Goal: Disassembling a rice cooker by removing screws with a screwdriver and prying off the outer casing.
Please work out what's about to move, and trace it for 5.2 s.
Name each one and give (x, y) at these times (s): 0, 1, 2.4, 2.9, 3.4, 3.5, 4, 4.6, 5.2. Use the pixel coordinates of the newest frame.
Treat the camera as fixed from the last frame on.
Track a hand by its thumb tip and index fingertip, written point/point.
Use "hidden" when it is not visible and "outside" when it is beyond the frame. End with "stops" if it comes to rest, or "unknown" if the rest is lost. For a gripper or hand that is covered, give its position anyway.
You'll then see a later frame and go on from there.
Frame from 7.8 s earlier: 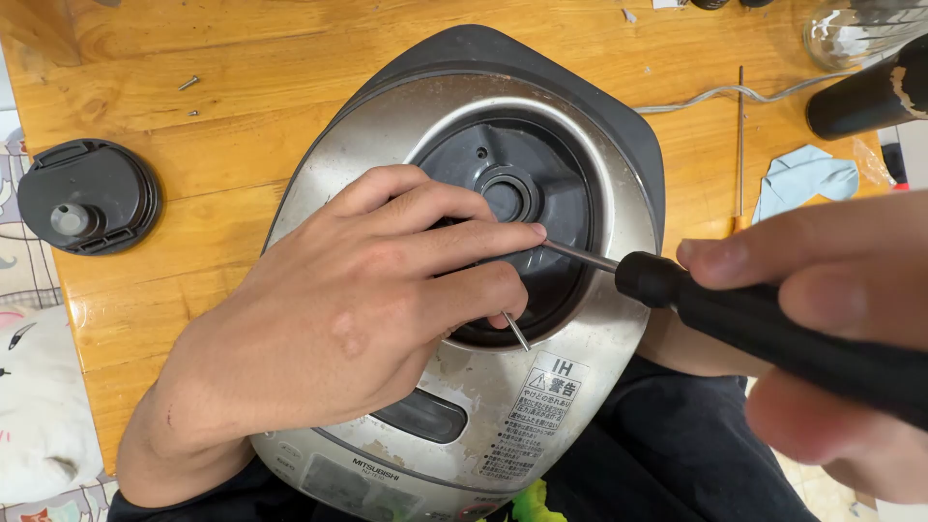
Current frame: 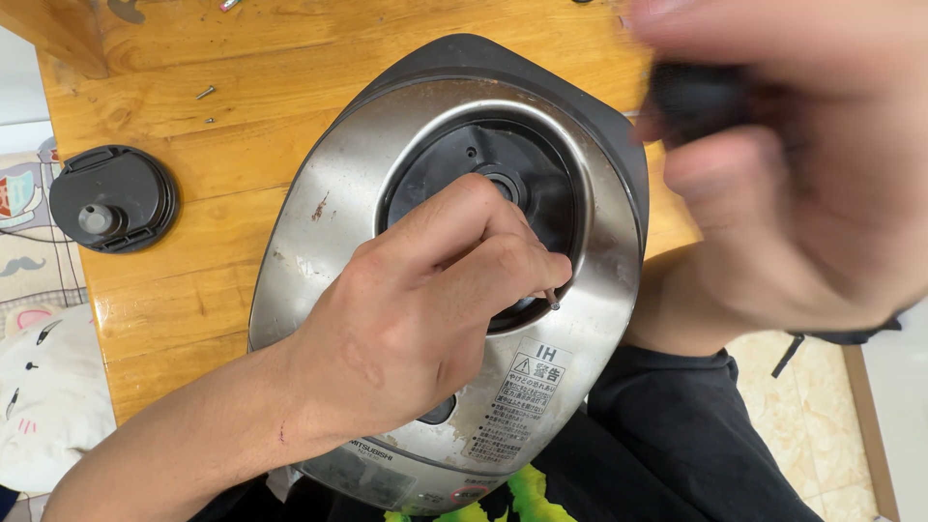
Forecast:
black-handled screwdriver: (696, 101) (560, 197) (640, 366) (591, 340) (552, 294) (553, 293) (550, 266) (563, 267) (708, 362)
thin metal pry tool: (551, 296) (558, 291) (415, 307) (403, 257) (144, 54) (159, 61) (183, 73) (167, 152) (367, 429)
small metal screw: hidden hidden hidden (444, 273) hidden hidden hidden hidden (155, 133)
left hand: (453, 253)/(559, 277) (504, 247)/(564, 280) (473, 294)/(476, 270) (414, 237)/(438, 253) (142, 86)/(155, 94) (158, 80)/(156, 102) (177, 112)/(184, 112) (214, 116)/(121, 187) (395, 418)/(383, 416)
right hand: (718, 228)/(712, 139) (560, 217)/(501, 180) (503, 303)/(516, 304) (599, 328)/(495, 276) (453, 245)/(461, 230) (441, 248)/(464, 228) (509, 209)/(480, 219) (487, 255)/(473, 216) (592, 382)/(569, 328)

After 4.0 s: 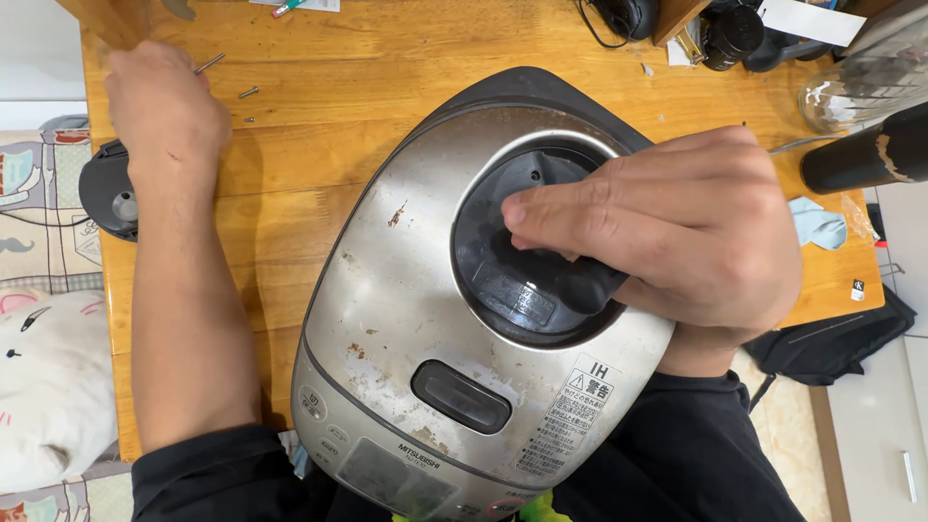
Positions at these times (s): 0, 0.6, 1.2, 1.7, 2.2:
black-handled screwdriver: (594, 278) (607, 281) (734, 377) (705, 418) (689, 424)
thin metal pry tool: (203, 67) (216, 142) (392, 429) (370, 448) (373, 442)
left hand: (192, 104)/(199, 105) (262, 112)/(169, 171) (420, 419)/(407, 418) (409, 425)/(424, 405) (421, 435)/(450, 399)
right hand: (562, 223)/(527, 231) (538, 264)/(520, 228) (620, 391)/(602, 339) (641, 403)/(549, 392) (635, 406)/(545, 391)

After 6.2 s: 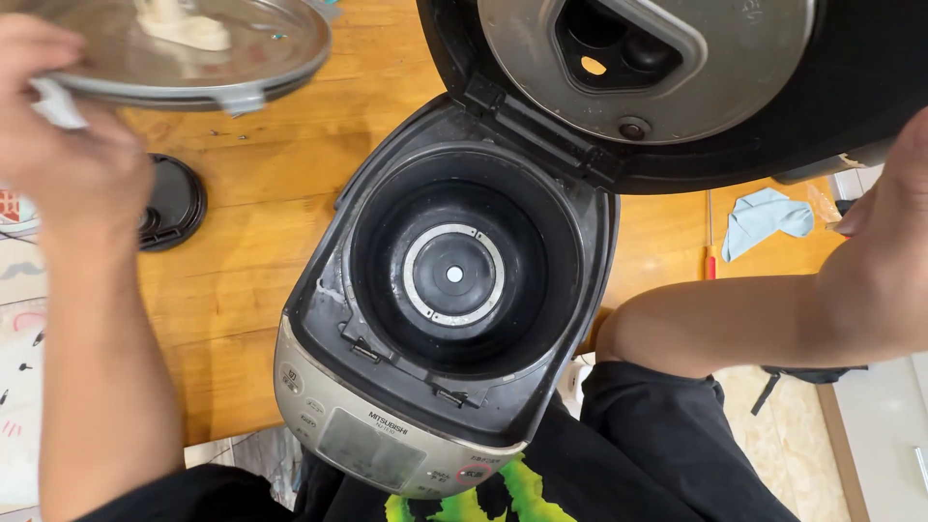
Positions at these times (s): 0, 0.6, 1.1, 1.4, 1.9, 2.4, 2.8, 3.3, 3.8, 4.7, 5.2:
silver and black rice cooker: (452, 276) (452, 284) (451, 286) (453, 284) (465, 284) (476, 285) (474, 285) (470, 282) (471, 281) (483, 282) (481, 282)
black-handled screwdriver: hidden hidden hidden hidden hidden (847, 313) (732, 371) (639, 368) (638, 367) (769, 150) (604, 103)
thin metal pry tool: hidden (332, 96) (328, 120) (334, 126) (324, 113) (325, 245) (326, 456) (324, 476) (336, 472) (205, 425) (237, 415)
round metal inner lid: (181, 51) (387, 49) (387, 68) (398, 67) stops
left hand: (55, 99)/(76, 57) (287, 86)/(318, 44) (326, 100)/(333, 90) (328, 102)/(336, 104) (311, 89)/(326, 91) (175, 275)/(173, 223) (371, 443)/(344, 372) (372, 421)/(368, 376) (376, 417)/(368, 374) (373, 472)/(324, 401) (296, 425)/(347, 446)
right hand: outside/(864, 195) outside/(878, 241) outside/(873, 215) outside/(896, 179) unknown

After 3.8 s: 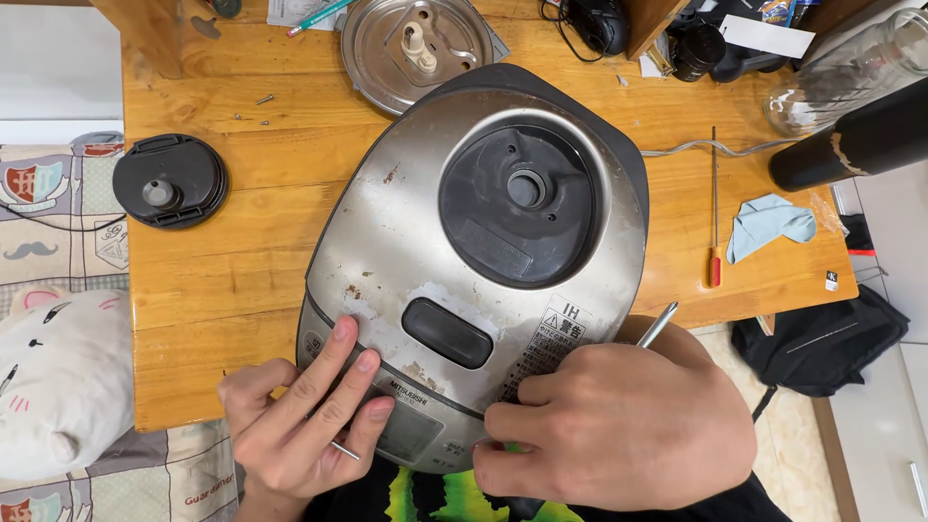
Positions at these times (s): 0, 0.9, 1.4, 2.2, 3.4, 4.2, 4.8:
silver and black rice cooker: (476, 268) (485, 276) (484, 274) (552, 330) (538, 266) (521, 283) (522, 290)
black-handled screwdriver: (635, 355) (765, 152) (609, 106) (702, 197) (648, 58) (700, 146) (708, 126)
thin metal pry tool: (339, 447) (209, 402) (239, 396) hidden hidden hidden hidden
left hand: (379, 396)/(373, 354) (371, 459)/(326, 385) (296, 410)/(347, 430) (382, 407)/(390, 444) (433, 435)/(334, 333) (426, 497)/(315, 315) (416, 516)/(323, 344)
right hand: (524, 437)/(509, 458) (781, 180)/(772, 84) (663, 113)/(630, 120) (735, 232)/(716, 237) (733, 113)/(691, 117) (686, 115)/(659, 120) (680, 104)/(670, 129)

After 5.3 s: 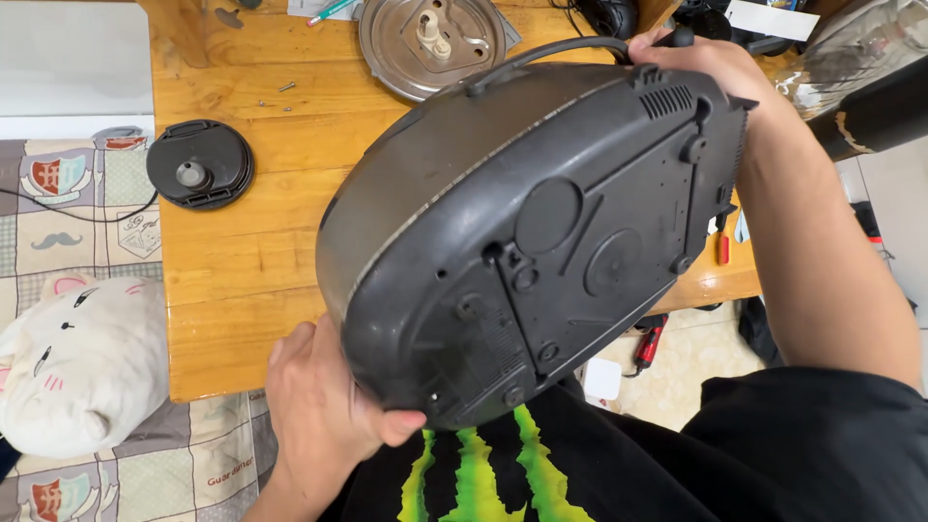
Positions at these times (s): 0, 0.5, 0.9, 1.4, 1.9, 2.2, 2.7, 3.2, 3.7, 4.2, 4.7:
silver and black rice cooker: (529, 239) (510, 226) (506, 226) (517, 239) (532, 232) (530, 225) (530, 229) (552, 278) (558, 261) (508, 258) (485, 208)
black-handled screwdriver: (674, 39) (659, 35) (647, 40) (671, 54) (717, 87) (710, 99) (703, 121) (768, 119) (806, 135) (717, 113) (678, 64)
left hand: (413, 426)/(347, 354) (372, 383)/(327, 369) (362, 367)/(326, 372) (358, 385)/(321, 376) (375, 430)/(332, 314) (388, 429)/(323, 259) (426, 435)/(323, 248) (356, 411)/(315, 293) (305, 348)/(301, 313) (320, 363)/(276, 258) (338, 307)/(278, 224)
right hand: (633, 48)/(641, 47) (623, 38)/(634, 39) (621, 44)/(635, 42) (619, 58)/(638, 57) (710, 98)/(715, 86) (705, 114)/(714, 102) (705, 131)/(693, 109) (775, 174)/(773, 157) (746, 216)/(771, 173) (703, 203)/(729, 135) (671, 120)/(687, 65)

